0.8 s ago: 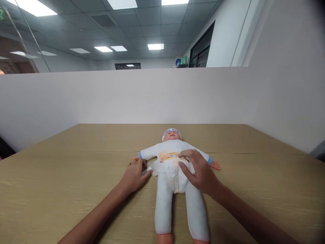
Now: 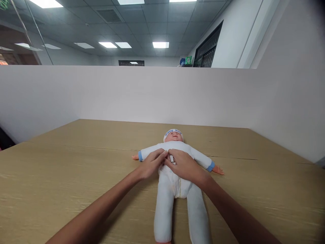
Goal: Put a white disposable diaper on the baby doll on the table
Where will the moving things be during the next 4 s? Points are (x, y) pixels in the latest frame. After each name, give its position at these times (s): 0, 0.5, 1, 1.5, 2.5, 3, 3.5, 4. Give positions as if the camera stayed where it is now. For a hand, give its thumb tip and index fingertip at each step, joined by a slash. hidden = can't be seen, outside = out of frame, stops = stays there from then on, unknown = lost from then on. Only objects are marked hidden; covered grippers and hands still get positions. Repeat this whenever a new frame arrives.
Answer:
left hand: (169, 152)/(168, 163) (163, 154)/(161, 157) (175, 207)/(173, 211) (176, 191)/(167, 196) (174, 187)/(165, 181) (176, 186)/(173, 188) (174, 182)/(171, 180) (155, 162)/(154, 155)
right hand: (166, 157)/(171, 163) (175, 152)/(178, 155) (193, 208)/(189, 204) (184, 196)/(187, 202) (189, 189)/(194, 186) (187, 191)/(189, 198) (188, 190)/(189, 191) (198, 162)/(201, 151)

